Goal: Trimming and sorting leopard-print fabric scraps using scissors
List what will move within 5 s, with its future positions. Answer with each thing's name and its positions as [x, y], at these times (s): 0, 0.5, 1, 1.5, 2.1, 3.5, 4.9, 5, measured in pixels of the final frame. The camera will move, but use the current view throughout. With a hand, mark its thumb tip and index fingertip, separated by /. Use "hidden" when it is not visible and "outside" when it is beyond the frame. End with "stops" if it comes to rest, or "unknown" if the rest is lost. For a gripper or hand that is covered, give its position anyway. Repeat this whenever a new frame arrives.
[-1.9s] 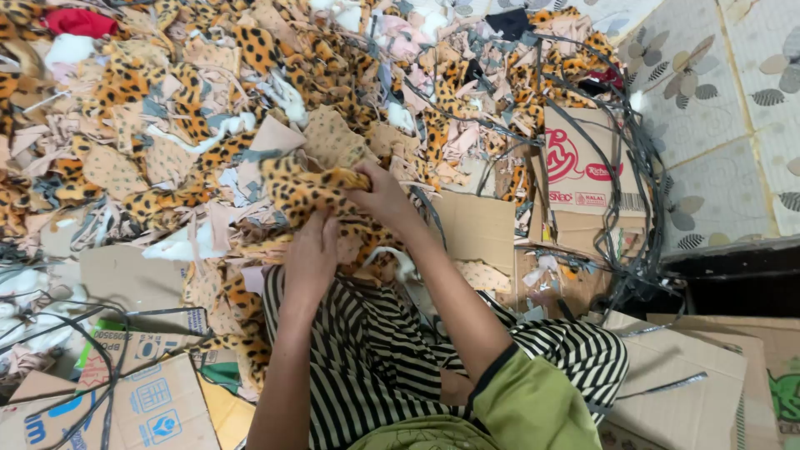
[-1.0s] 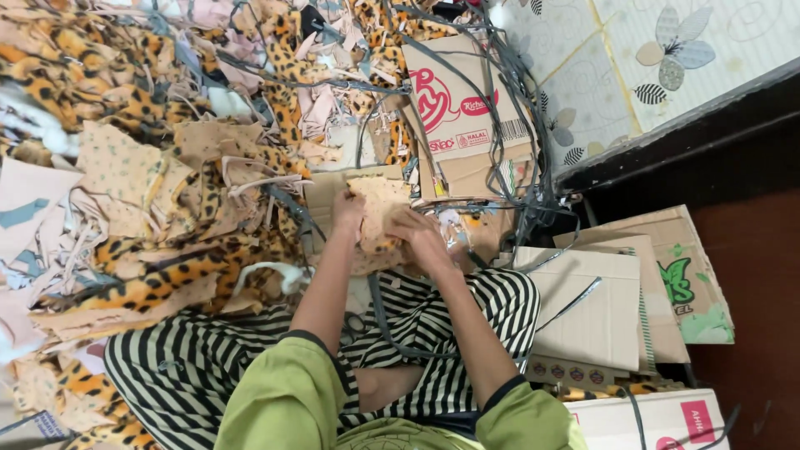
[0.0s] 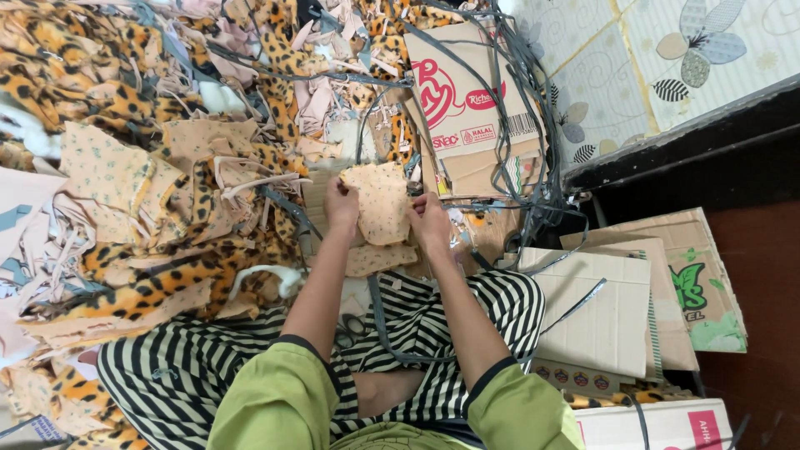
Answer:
squarish leopard-print fabric piece: [102, 169] [102, 169] [106, 181] [85, 212] [335, 215] [335, 207] [313, 239] [313, 239]
left hand: [355, 188]/[347, 180] [345, 206]/[346, 193] [216, 225]/[210, 210] [265, 214]/[239, 188] [289, 220]/[291, 207] [307, 214]/[304, 212] [301, 238]/[298, 206] [305, 236]/[294, 208]
right hand: [406, 212]/[414, 207] [379, 219]/[380, 214] [158, 174]/[166, 150] [141, 190]/[118, 164] [358, 187]/[349, 155] [341, 240]/[348, 237] [318, 212]/[312, 206] [279, 195]/[267, 190]

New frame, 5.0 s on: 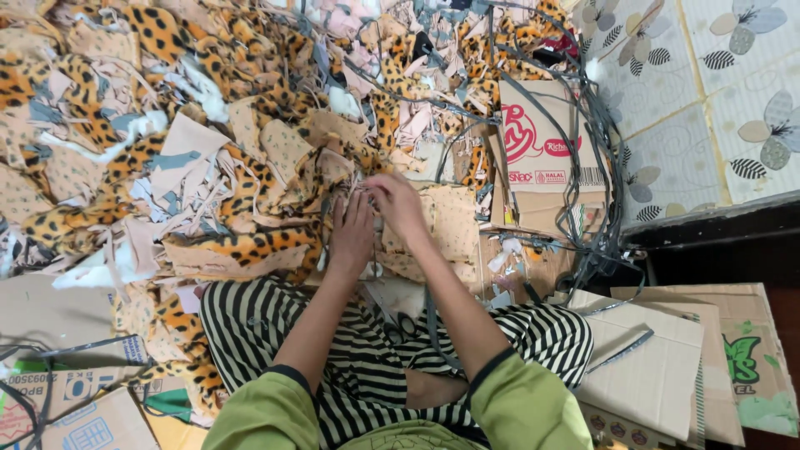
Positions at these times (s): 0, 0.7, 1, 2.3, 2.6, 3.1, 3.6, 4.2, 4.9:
irregular leopard-print fabric piece: [335, 169] [352, 167] [350, 168] [347, 226] [351, 242] [357, 266] [376, 274] [378, 269] [388, 277]
black-handled scissors: [391, 320] [391, 320] [391, 320] [391, 314] [407, 331] [423, 332] [411, 320] [409, 312] [405, 308]
left hand: [373, 234]/[370, 207] [381, 222]/[364, 188] [357, 187]/[341, 174] [354, 243]/[343, 241] [346, 257]/[352, 237] [362, 279]/[365, 247] [374, 293]/[382, 262] [386, 292]/[386, 259] [392, 303]/[398, 265]
right hand: [370, 191]/[362, 184] [397, 142]/[392, 122] [390, 168]/[396, 159] [400, 332]/[396, 309] [429, 347]/[408, 331] [437, 365]/[421, 335] [417, 349]/[398, 319] [415, 342]/[400, 316] [407, 336]/[391, 309]

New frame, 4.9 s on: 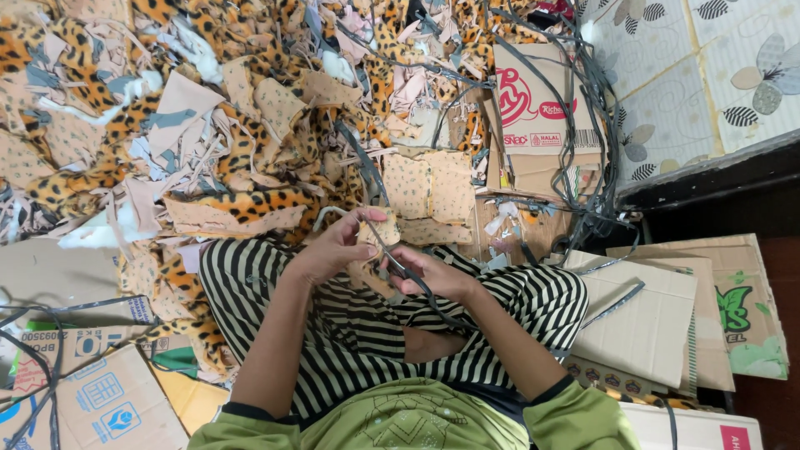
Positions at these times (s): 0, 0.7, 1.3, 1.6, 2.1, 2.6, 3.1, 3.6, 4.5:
irregular leopard-print fabric piece: [378, 238] [373, 240] [364, 240] [357, 256] [254, 209] [412, 200] [439, 179] [446, 183] [412, 169]
black-handled scissors: [391, 259] [383, 256] [372, 252] [363, 234] [398, 266] [402, 273] stops
left hand: [380, 257]/[386, 222] [371, 263]/[381, 223] [365, 260]/[373, 223] [370, 270]/[375, 223] [264, 203]/[176, 190] [382, 179]/[378, 179] [415, 157]/[413, 159] [442, 177]/[429, 162] [389, 163]/[382, 157]
right hand: [395, 289]/[380, 267] [391, 289]/[380, 272] [371, 272]/[361, 256] [362, 264]/[356, 247] [416, 281]/[417, 261] [416, 275]/[409, 266] [474, 212]/[476, 205] [466, 160]/[471, 161] [430, 171]/[436, 168]

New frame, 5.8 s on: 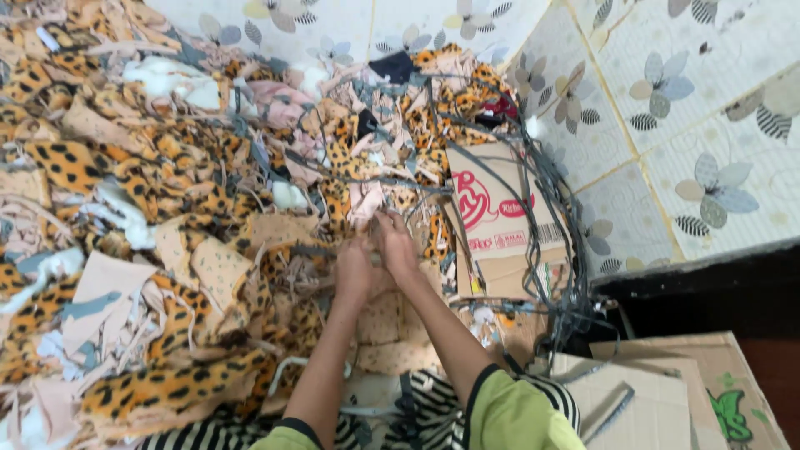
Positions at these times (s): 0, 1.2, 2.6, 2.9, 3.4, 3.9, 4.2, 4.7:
bundle of pale pink fabric strips: [366, 206] [433, 316] [400, 345] stops
dark grey plastic strap: [320, 264] [320, 264] [320, 264] [334, 312] [200, 390] [142, 353] [60, 342] [165, 362]
left hand: [363, 247]/[362, 239] [365, 253]/[366, 246] [354, 359]/[337, 333] [346, 392]/[335, 349] [173, 402]/[206, 359] [100, 360]/[107, 356] [115, 345]/outside [317, 303]/[319, 295]
right hand: [379, 237]/[375, 214] [437, 310]/[442, 286] [339, 289]/[328, 284] [335, 298]/[324, 291] outside/[187, 433] [311, 324]/[293, 318] [335, 304]/[280, 276] [320, 282]/[302, 270]

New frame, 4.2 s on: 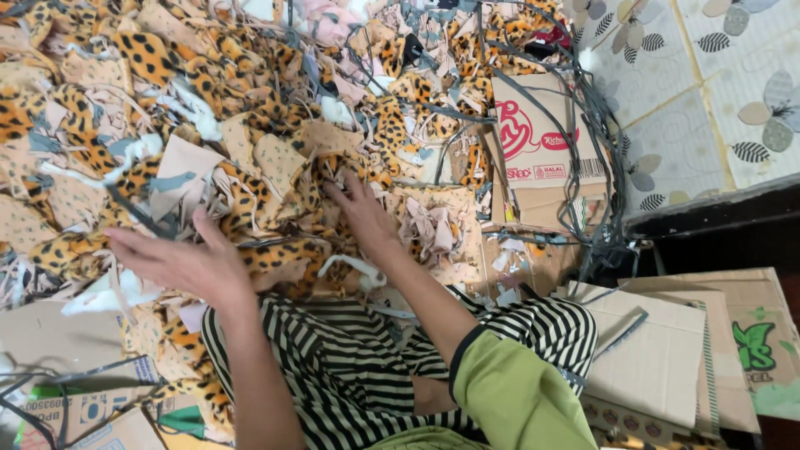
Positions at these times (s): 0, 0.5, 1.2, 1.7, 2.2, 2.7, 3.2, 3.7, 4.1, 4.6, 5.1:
dark grey plastic strap: [144, 219] [236, 251] stops
small clump of pink and white scraps: hidden [356, 195] [435, 224] [443, 225] [450, 221] [450, 221] [450, 221] [450, 221] hidden hidden hidden
small bunch of orange and grey snippets: hidden hidden hidden hidden hidden hidden [480, 181] [480, 171] [448, 218] stops
left hand: [195, 210]/[106, 234] [360, 209]/[361, 206] [407, 232]/[394, 218] [415, 238]/[410, 221] [432, 267]/[429, 234] [446, 256]/[444, 221] [443, 258]/[439, 221] [443, 256]/[439, 220] [429, 242]/[429, 219] [438, 253]/[442, 226] [445, 265]/[448, 243]
right hand: [376, 215]/[327, 183] [362, 195]/[346, 181] [449, 235]/[438, 208] [456, 234]/[459, 219] [426, 246]/[429, 229] [482, 215]/[476, 200] [481, 191]/[477, 179] [488, 174]/[487, 166] [465, 245]/[456, 233] [443, 248]/[439, 238] [492, 261]/[511, 242]

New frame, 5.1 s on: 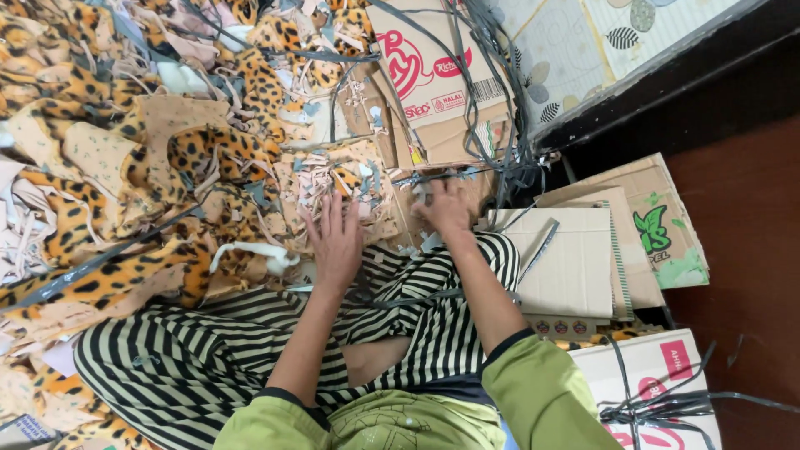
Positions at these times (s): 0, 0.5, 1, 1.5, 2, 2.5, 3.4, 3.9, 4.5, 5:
white fluffy fabric strip: [259, 251] [259, 251] [285, 262] [329, 279] [315, 197] [322, 188] [306, 185] [306, 185] [306, 185] hidden
small leopard-print scrap: hidden hidden hidden hidden hidden hidden [341, 159] [276, 136] [337, 156] [331, 157]
left hand: [359, 225]/[355, 201] [319, 222]/[317, 211] [278, 266]/[269, 250] [334, 280]/[343, 265] [302, 180]/[299, 171] [339, 212]/[330, 181] [352, 216]/[344, 184] [321, 192]/[314, 173] [326, 168]/[312, 154] [330, 184]/[320, 159]
right hand: [414, 208]/[430, 185] [426, 224]/[424, 215] [343, 216]/[339, 194] [328, 302]/[320, 273] [318, 228]/[327, 202] [331, 211]/[337, 182] [349, 168]/[345, 154] [282, 144]/[271, 133] [361, 163]/[356, 154] [335, 187]/[331, 166]

